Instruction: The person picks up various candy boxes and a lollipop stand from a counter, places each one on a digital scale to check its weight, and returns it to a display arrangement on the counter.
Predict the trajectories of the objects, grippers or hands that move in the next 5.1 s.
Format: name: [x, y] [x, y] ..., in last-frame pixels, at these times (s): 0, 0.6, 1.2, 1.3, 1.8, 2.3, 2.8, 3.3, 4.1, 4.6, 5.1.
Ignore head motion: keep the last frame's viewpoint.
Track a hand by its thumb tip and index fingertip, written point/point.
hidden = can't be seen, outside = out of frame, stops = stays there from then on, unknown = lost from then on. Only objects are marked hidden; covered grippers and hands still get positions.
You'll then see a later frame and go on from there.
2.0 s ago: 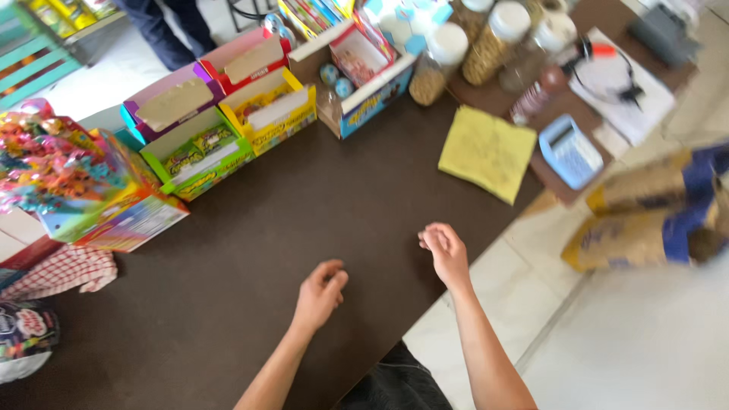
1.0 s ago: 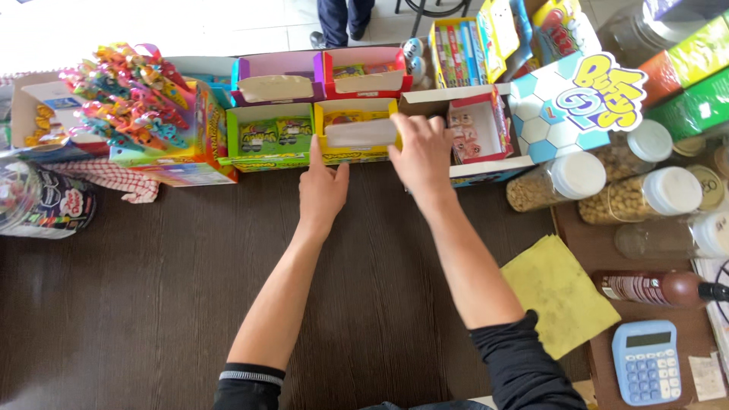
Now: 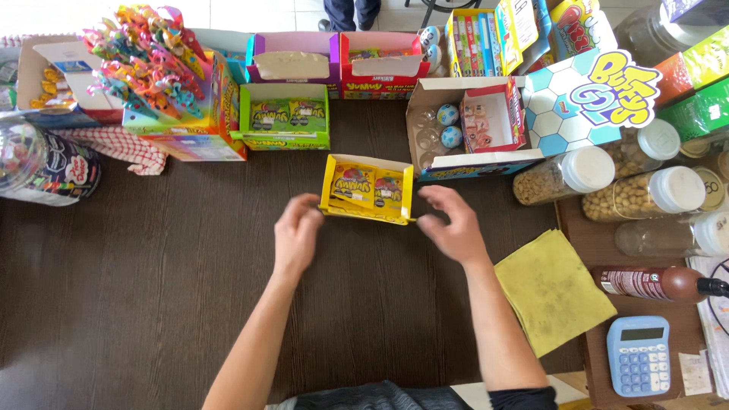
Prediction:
yellow Yummy candy box: [367, 190] [367, 200] [328, 249] [307, 260] [145, 409] outside outside outside outside outside outside
left hand: [316, 213]/[317, 199] [306, 192]/[323, 190] [280, 249]/[286, 248] [263, 267]/[265, 267] outside/[101, 395] outside outside outside outside outside outside
right hand: [420, 218]/[421, 193] [404, 206]/[412, 195] [361, 225]/[365, 218] [339, 236]/[344, 230] [152, 374]/[152, 350] outside outside outside outside outside outside

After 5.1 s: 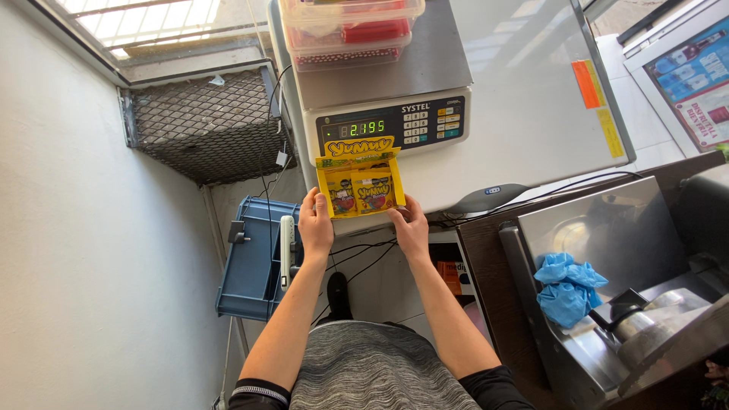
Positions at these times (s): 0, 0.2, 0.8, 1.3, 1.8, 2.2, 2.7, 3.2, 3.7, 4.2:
left hand: [320, 194]/[317, 189] [319, 207]/[314, 196] [481, 390]/[465, 396] outside outside outside outside outside outside outside
right hand: [388, 209]/[401, 193] [399, 217]/[413, 202] [456, 387]/[457, 402] outside outside outside outside outside outside outside

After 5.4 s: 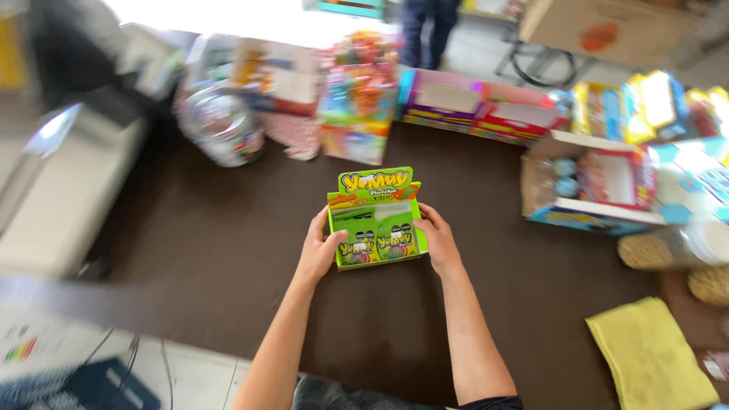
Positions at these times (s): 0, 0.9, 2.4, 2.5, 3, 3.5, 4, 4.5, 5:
green Yummy candy box: [376, 224] outside outside outside outside stops
left hand: [344, 232]/[332, 205] outside outside outside outside outside [22, 361]/[20, 354] [204, 360]/[200, 363] [269, 233]/[275, 219]
right hand: [410, 222]/[410, 206] [36, 387]/[42, 357] outside outside outside outside [17, 343]/[21, 341] [255, 359]/[254, 352] [369, 262]/[369, 258]

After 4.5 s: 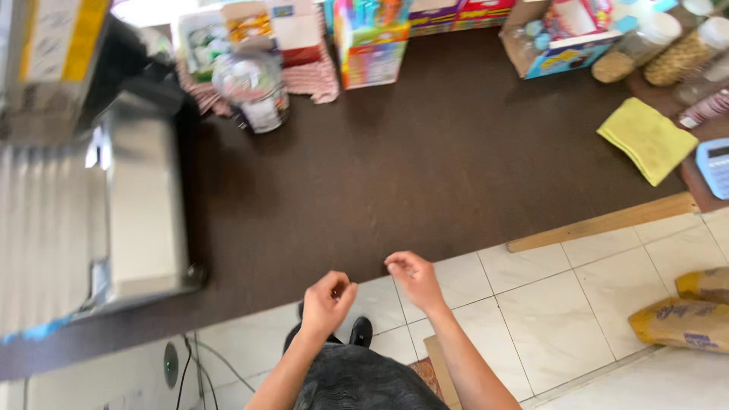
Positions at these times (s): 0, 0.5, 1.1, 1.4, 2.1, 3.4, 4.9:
colorful lollipop stand: [372, 16] [372, 16] [372, 16] [376, 7] [376, 61] outside outside
left hand: [351, 286]/[348, 291] [349, 161]/[343, 151] [359, 52]/[337, 33] [368, 48]/[341, 23] [354, 99]/[347, 90] outside outside
right hand: [390, 265]/[384, 263] [437, 152]/[430, 154] [408, 52]/[414, 35] [394, 46]/[404, 25] [422, 91]/[411, 94] [163, 393]/[158, 390] outside

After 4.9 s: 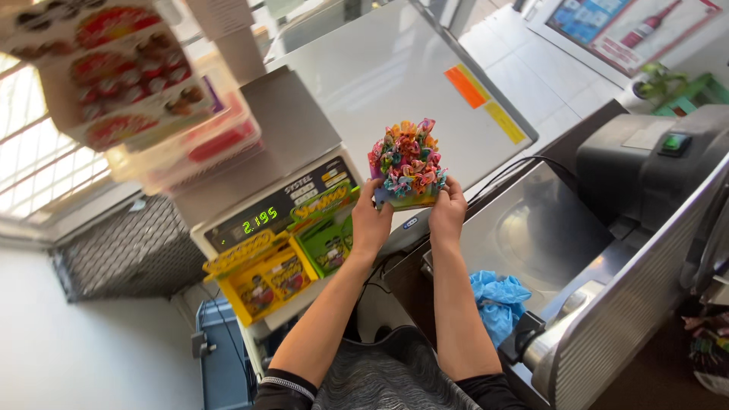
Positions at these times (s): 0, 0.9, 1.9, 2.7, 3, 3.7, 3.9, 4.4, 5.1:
colorful lollipop stand: [408, 166] [415, 171] [421, 174] stops
left hand: [386, 205]/[381, 181] [392, 191]/[381, 166] outside outside outside outside outside outside outside
right hand: [441, 198]/[440, 174] [457, 151]/[446, 173] outside outside outside outside outside outside outside

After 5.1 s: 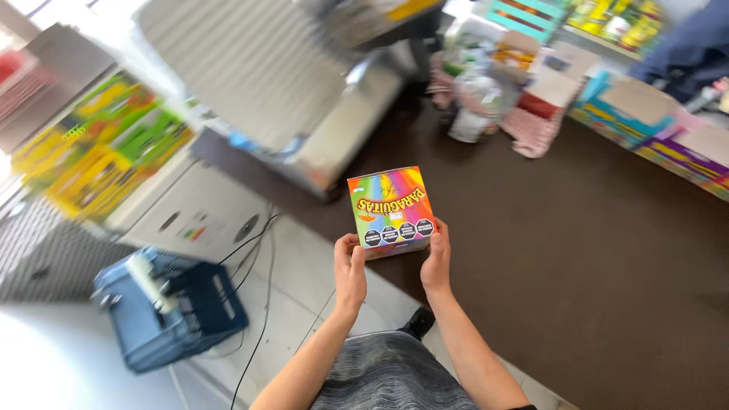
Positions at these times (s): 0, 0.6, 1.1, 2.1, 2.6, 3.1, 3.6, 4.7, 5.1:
colorful lollipop stand: [194, 65] [194, 65] [194, 65] [194, 65] [194, 65] [194, 65] [194, 65] [168, 26] outside
rainbow Paraguitas box: [392, 211] [211, 219] [107, 110] [36, 13] [22, 8] stops
left hand: [358, 245]/[359, 238] [181, 269]/[191, 258] [82, 155]/[90, 155] [27, 34]/[14, 46] [47, 40]/[8, 45] [66, 32]/[50, 16] [140, 52]/[155, 63] outside/[138, 7] outside
right hand: [435, 234]/[422, 219] [249, 225]/[246, 214] [149, 105]/[149, 108] [66, 2]/[81, 21] outside/[58, 9] [120, 27]/[115, 38] [200, 108]/[229, 97] [194, 57]/[207, 58] outside

